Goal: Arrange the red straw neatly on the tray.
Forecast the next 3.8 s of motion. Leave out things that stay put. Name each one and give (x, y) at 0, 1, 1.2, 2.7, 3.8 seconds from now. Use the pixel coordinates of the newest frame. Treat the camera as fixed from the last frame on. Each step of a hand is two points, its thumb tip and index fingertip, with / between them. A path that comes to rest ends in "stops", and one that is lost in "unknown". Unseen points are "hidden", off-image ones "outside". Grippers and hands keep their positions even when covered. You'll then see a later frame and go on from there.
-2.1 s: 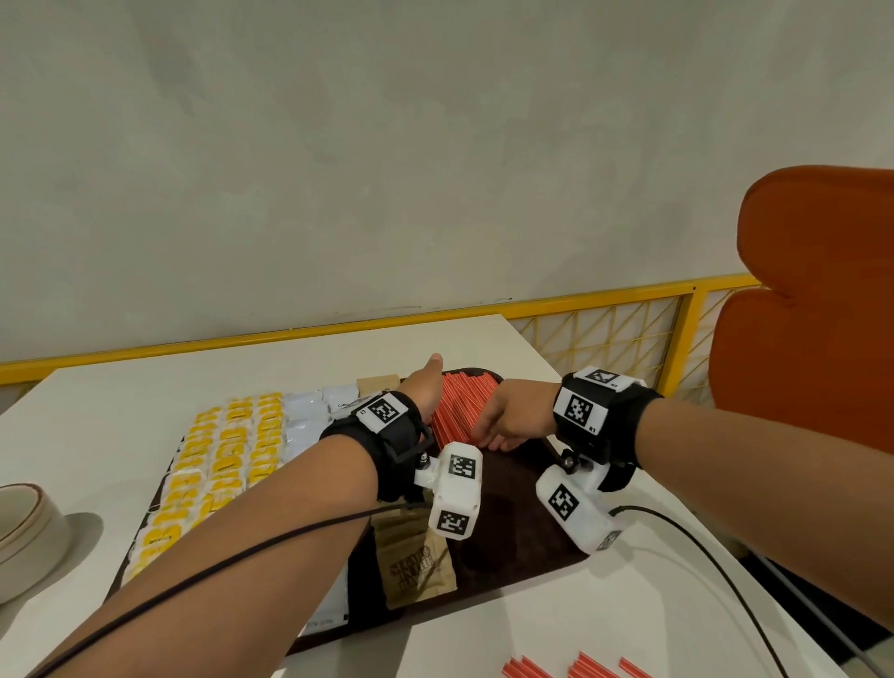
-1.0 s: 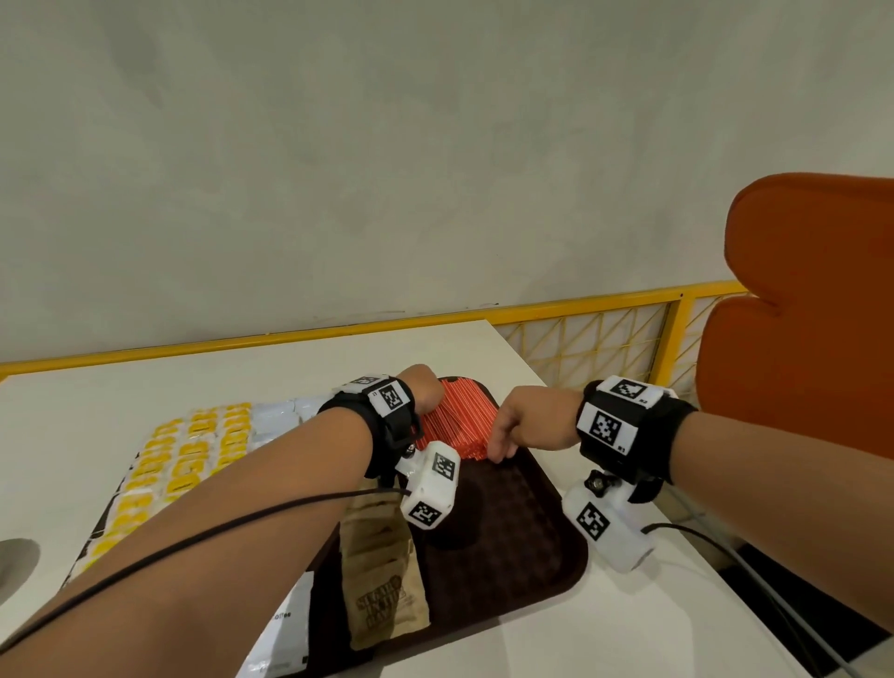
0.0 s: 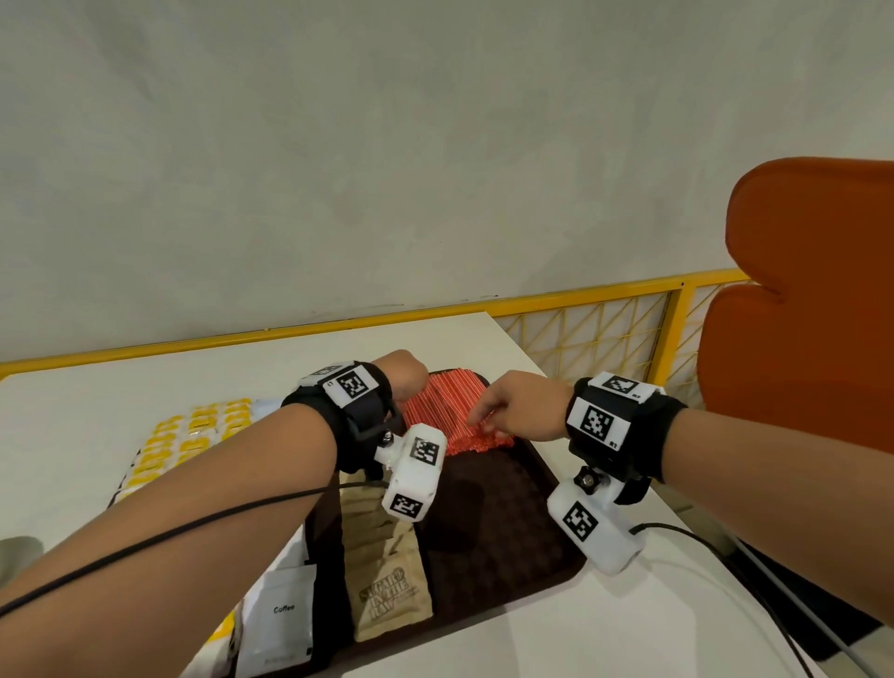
left hand: (423, 378)/(431, 381) (429, 404)/(438, 405) (430, 407)/(437, 407) stops
right hand: (497, 419)/(472, 424) (520, 405)/(491, 402) (524, 418)/(510, 434) (506, 429)/(488, 449) (502, 399)/(493, 396)

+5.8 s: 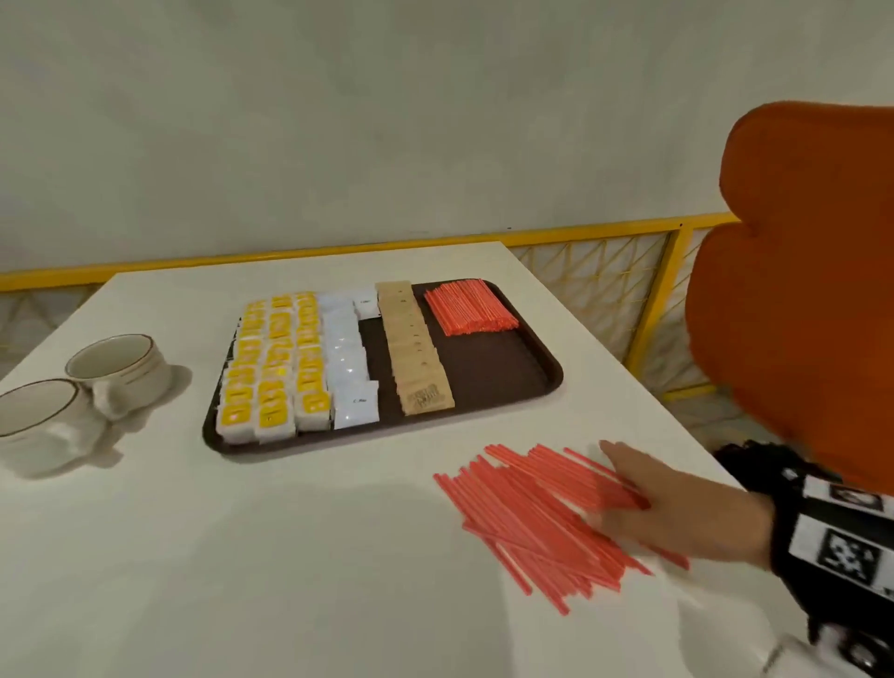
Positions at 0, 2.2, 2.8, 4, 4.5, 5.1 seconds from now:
second bunch of red straws: hidden (281, 467) (311, 567) (352, 349) (497, 342) (511, 351)

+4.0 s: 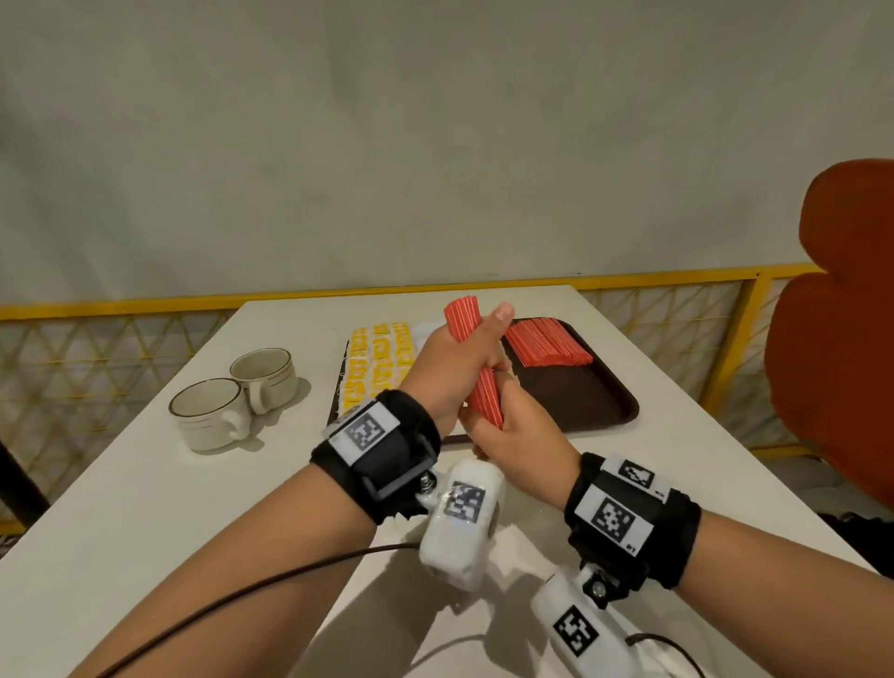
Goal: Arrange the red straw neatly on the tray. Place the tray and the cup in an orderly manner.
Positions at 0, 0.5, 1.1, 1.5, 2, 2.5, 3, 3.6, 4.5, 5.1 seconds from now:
second bunch of red straws: (475, 361) (579, 371) (590, 381) (586, 387) stops
left hand: (510, 305)/(497, 353) (575, 377)/(577, 384) (577, 382)/(579, 373) (559, 373)/(556, 373) (564, 377)/(562, 378) (565, 374)/(563, 378) (381, 381)/(403, 373) (343, 412)/(370, 393) (322, 414)/(330, 409) (333, 402)/(341, 411)
right hand: (459, 407)/(455, 389) (569, 393)/(574, 404) (595, 392)/(614, 394) (608, 385)/(590, 367) (603, 392)/(584, 386) (606, 384)/(584, 388) (502, 419)/(484, 404) (475, 407)/(465, 397) (592, 371)/(573, 364) (612, 380)/(621, 390)

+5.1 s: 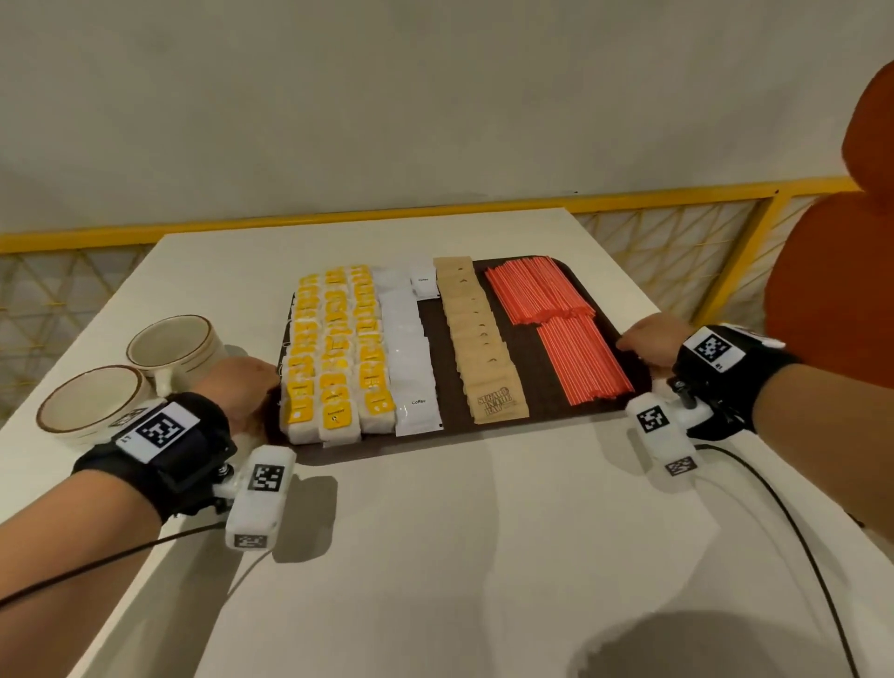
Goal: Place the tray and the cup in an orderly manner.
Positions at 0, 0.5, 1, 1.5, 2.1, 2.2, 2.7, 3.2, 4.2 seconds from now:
first bunch of red straws: (538, 289) (542, 279) (526, 237) (517, 216) stops
second bunch of red straws: (584, 359) (585, 340) (559, 280) (547, 255) stops
brown tray with sachets: (453, 343) (460, 334) (455, 276) (454, 250) (457, 243) (457, 239) stops
cream cup with brown rim: (95, 407) (95, 407) (95, 407) (95, 407) (95, 407) (95, 407) (95, 407) (120, 398) (252, 319)
cream cup with tan rim: (176, 354) (176, 354) (176, 354) (176, 354) (176, 354) (176, 354) (176, 354) (195, 355) (330, 310)
left hand: (275, 384)/(286, 394) (297, 364)/(299, 374) (320, 300)/(323, 308) (331, 273)/(331, 263) (342, 261)/(336, 275) (333, 260)/(330, 272) (117, 388)/(107, 324) (128, 436)/(130, 371) (292, 368)/(299, 357)
right hand: (616, 342)/(625, 352) (633, 345)/(628, 358) (600, 281)/(599, 290) (583, 256)/(583, 262) (583, 245)/(584, 253) (586, 231)/(584, 245) (272, 270)/(265, 244) (178, 374)/(177, 323) (325, 354)/(330, 352)

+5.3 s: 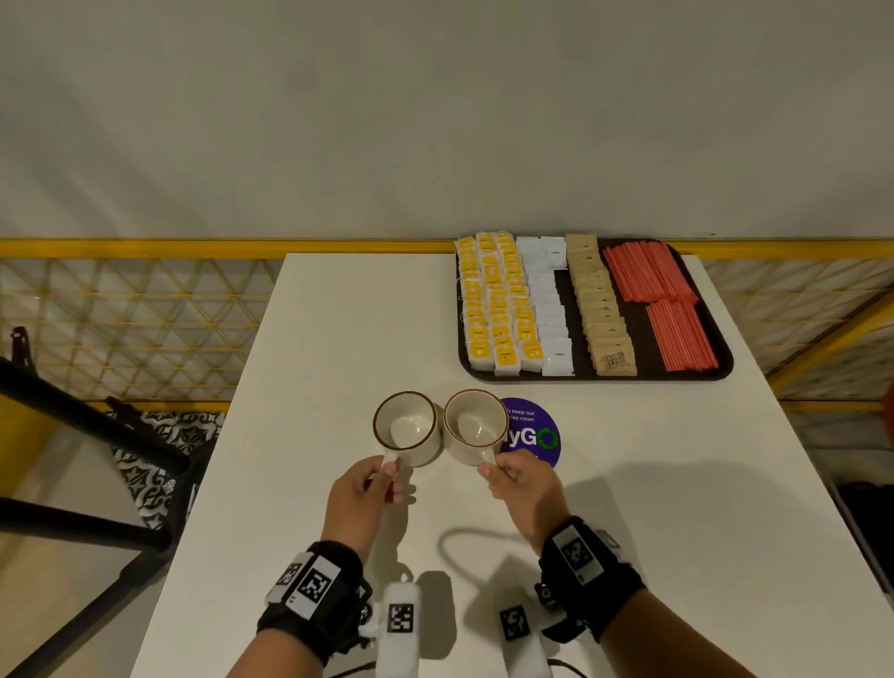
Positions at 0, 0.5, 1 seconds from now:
cream cup with brown rim: (407, 426) (367, 272) (359, 262)
cream cup with tan rim: (475, 424) (427, 270) (420, 257)
left hand: (388, 464)/(399, 473) (361, 303)/(371, 308) (355, 283)/(364, 293)
right hand: (481, 467)/(487, 482) (433, 303)/(431, 318) (422, 279)/(421, 294)

